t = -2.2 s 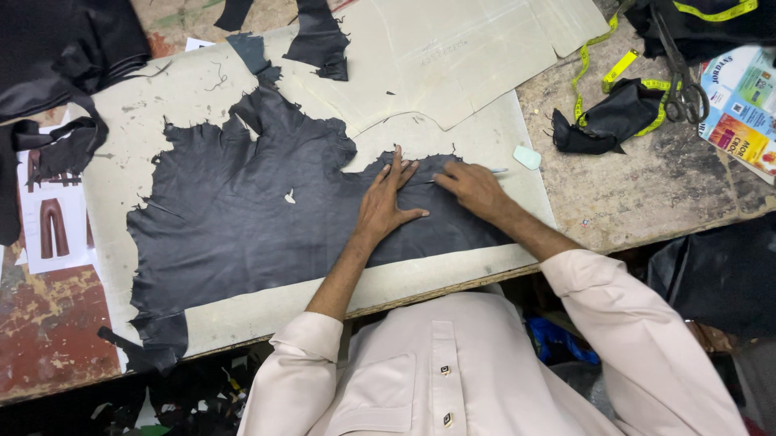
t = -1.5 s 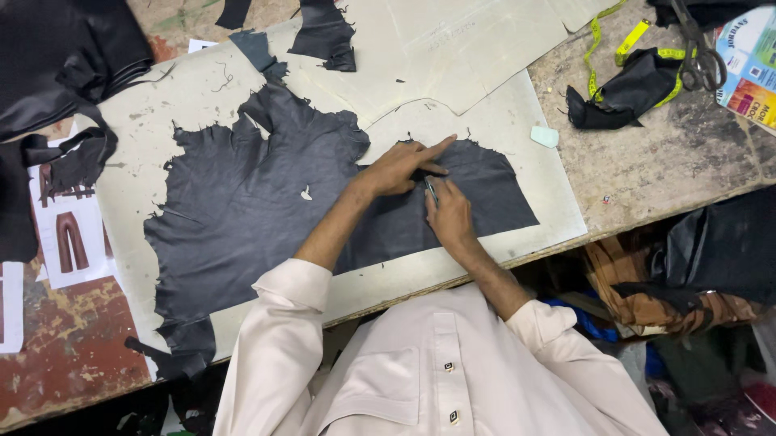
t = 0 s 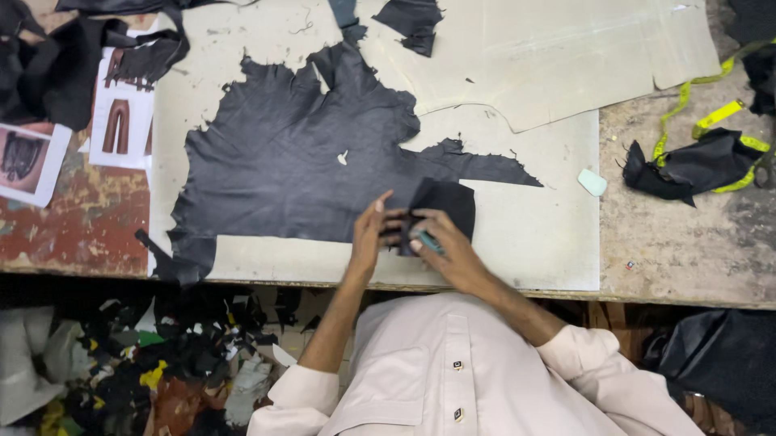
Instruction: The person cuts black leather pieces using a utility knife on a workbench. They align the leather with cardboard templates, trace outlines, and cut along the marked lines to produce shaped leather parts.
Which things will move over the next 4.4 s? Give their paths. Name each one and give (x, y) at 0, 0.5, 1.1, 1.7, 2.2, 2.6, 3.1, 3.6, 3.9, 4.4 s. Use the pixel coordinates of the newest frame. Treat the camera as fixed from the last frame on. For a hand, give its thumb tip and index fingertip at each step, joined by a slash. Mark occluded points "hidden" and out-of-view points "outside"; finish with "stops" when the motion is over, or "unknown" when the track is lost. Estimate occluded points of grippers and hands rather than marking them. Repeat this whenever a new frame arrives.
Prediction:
light blue utility knife: (428, 242) (451, 244) (455, 243) (457, 240) (423, 172) (384, 165) (472, 179) (460, 196) (460, 203) (391, 261)
four-sided black leather panel: (439, 213) (416, 207) (405, 207) (403, 213) stops
left hand: (388, 209)/(391, 195) (397, 192)/(378, 163) (424, 217)/(409, 199) (431, 223)/(393, 199) (430, 223)/(393, 184) (430, 225)/(391, 182) (429, 228)/(382, 182) (430, 228)/(386, 177) (436, 233)/(391, 177) (416, 181)/(424, 177)
right hand: (419, 242)/(423, 235) (472, 248)/(443, 228) (475, 245)/(441, 228) (473, 244)/(443, 227) (437, 176)/(425, 167) (395, 172)/(383, 162) (480, 187)/(456, 173) (459, 200)/(466, 187) (463, 219)/(467, 208) (388, 266)/(398, 255)

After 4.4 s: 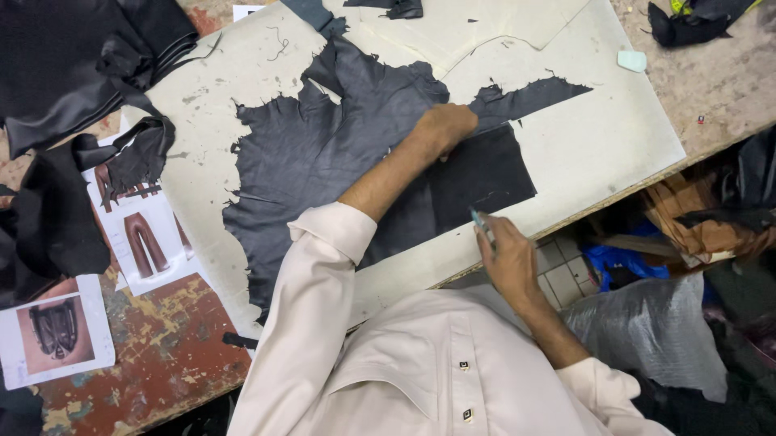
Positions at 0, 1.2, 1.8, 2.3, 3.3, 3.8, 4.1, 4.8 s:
light blue utility knife: (483, 226) (438, 179) (533, 152) (632, 105) (539, 102) (428, 163) (420, 240) (438, 255)
four-sided black leather panel: (479, 176) (479, 176) (477, 174) (573, 124) (562, 77) (422, 224) (373, 202) (385, 220)
left hand: (447, 145)/(453, 137) (456, 154)/(487, 144) (444, 145)/(466, 120) (317, 218)/(273, 206) (461, 244)/(432, 208) (396, 215)/(386, 208) (366, 230)/(337, 221) (387, 233)/(397, 213)
right hand: (483, 232)/(485, 217) (437, 190)/(439, 178) (516, 164)/(541, 160) (613, 118)/(630, 111) (571, 96)/(549, 91) (425, 193)/(422, 170) (430, 244)/(414, 219) (456, 260)/(427, 235)

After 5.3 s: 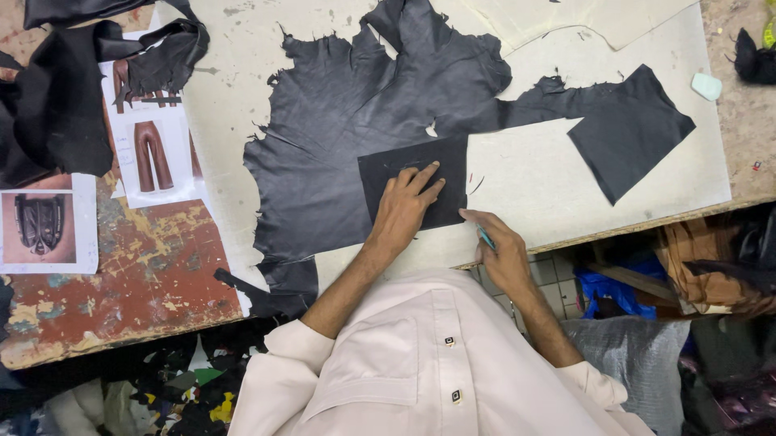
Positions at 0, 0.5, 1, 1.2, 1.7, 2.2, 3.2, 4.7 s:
light blue utility knife: (486, 240) (476, 245) (487, 206) (466, 209) (460, 212) (460, 206) (470, 109) (500, 113)
left hand: (427, 199)/(441, 180) (419, 199)/(441, 177) (432, 190)/(455, 156) (418, 188)/(436, 146) (428, 173)/(423, 155) (406, 165)/(384, 150) (426, 163)/(375, 148) (434, 163)/(373, 154)
right hand: (485, 243)/(463, 214) (492, 244)/(462, 220) (483, 211)/(467, 193) (467, 214)/(453, 198) (477, 207)/(451, 195) (471, 206)/(444, 199) (477, 120)/(456, 106) (506, 123)/(480, 115)

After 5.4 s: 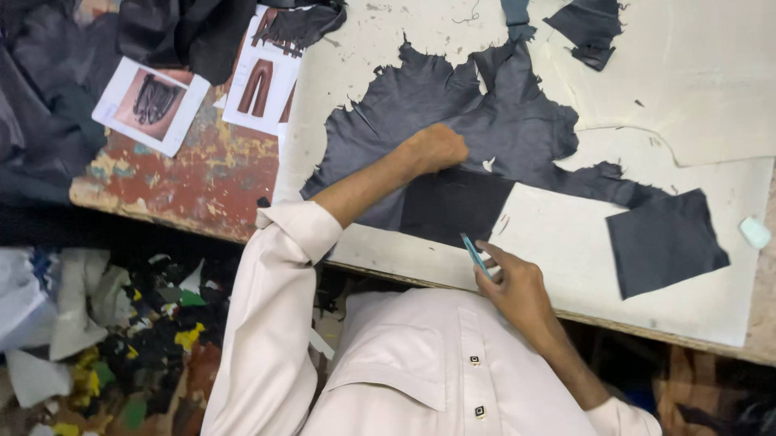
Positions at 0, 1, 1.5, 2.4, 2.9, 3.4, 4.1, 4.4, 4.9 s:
light blue utility knife: (475, 254) (412, 271) (510, 202) outside outside (678, 277) (640, 199) (462, 163) (425, 202)
large ragged black leather hide: (461, 119) (461, 119) (461, 119) (461, 119) (461, 119) (461, 119) (437, 128) (425, 127) (428, 121)
four-sided black leather panel: (453, 206) (453, 206) (455, 208) outside outside hidden hidden hidden hidden
four-sided black leather panel: (664, 243) (664, 243) (664, 243) (664, 243) (664, 243) (664, 243) (632, 203) (439, 179) (369, 181)
left hand: (448, 158)/(445, 159) (464, 172)/(461, 171) (453, 167)/(450, 167) (539, 92)/(540, 55) (329, 181)/(293, 169) (299, 194)/(278, 187) (311, 208)/(285, 194) (323, 214)/(297, 187) (313, 217)/(297, 188)
right hand: (479, 271)/(480, 242) (407, 269)/(417, 246) (489, 213)/(512, 214) outside (758, 10)/outside (665, 271)/(682, 257) (619, 210)/(636, 201) (453, 177)/(453, 170) (410, 203)/(416, 204)

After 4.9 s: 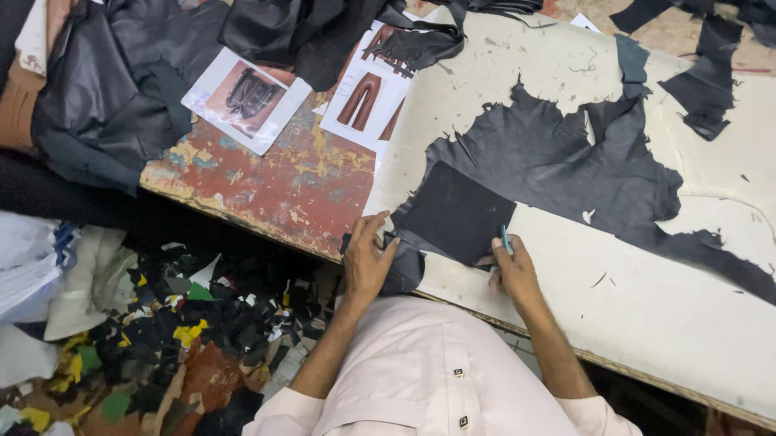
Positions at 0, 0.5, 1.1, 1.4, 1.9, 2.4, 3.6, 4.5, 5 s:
light blue utility knife: (507, 242) (513, 264) (522, 282) (494, 288) (495, 290) (498, 286) (555, 269) (444, 152) (442, 153)
large ragged black leather hide: (546, 167) (546, 162) (540, 162) (536, 154) stops
left hand: (396, 242)/(386, 210) (419, 220)/(430, 192) (415, 223)/(423, 194) (417, 224)/(426, 195) (404, 206)/(410, 193) (441, 248)/(446, 228) (477, 216)/(451, 174) (469, 210)/(438, 157) (467, 215)/(432, 156)
right hand: (493, 242)/(494, 243) (489, 262)/(507, 246) (510, 275)/(511, 258) (493, 293)/(489, 266) (496, 294)/(489, 268) (500, 291)/(492, 265) (542, 277)/(542, 263) (451, 163)/(436, 146) (449, 167)/(433, 150)

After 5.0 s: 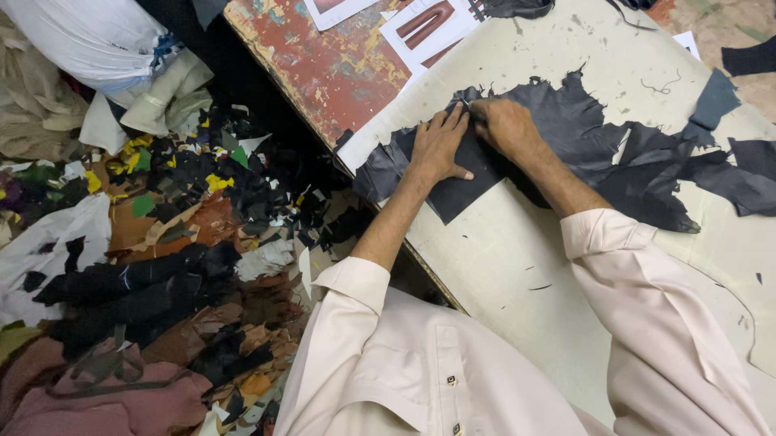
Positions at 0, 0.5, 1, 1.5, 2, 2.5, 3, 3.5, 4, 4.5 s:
light blue utility knife: (478, 111) (528, 205) (561, 148) (422, 122) (414, 137) (520, 82) (475, 93) (491, 99) (476, 169) (423, 152)
large ragged black leather hide: (558, 133) (558, 133) (558, 133) (558, 133) (558, 133) (544, 138) (537, 130) stops
left hand: (470, 182)/(468, 110) (469, 181)/(468, 109) (471, 169)/(466, 127) (454, 181)/(438, 148) (449, 184)/(433, 153) (451, 180)/(436, 145) (444, 160)/(460, 127) (447, 166)/(462, 130) (444, 127)/(462, 120) (432, 120)/(454, 117)
right hand: (477, 128)/(471, 104) (532, 220)/(524, 189) (566, 164)/(563, 140) (432, 127)/(424, 119) (438, 137)/(422, 131) (540, 84)/(527, 78) (497, 99)/(475, 87) (514, 100)/(494, 91) (490, 174)/(492, 161) (422, 160)/(421, 146)

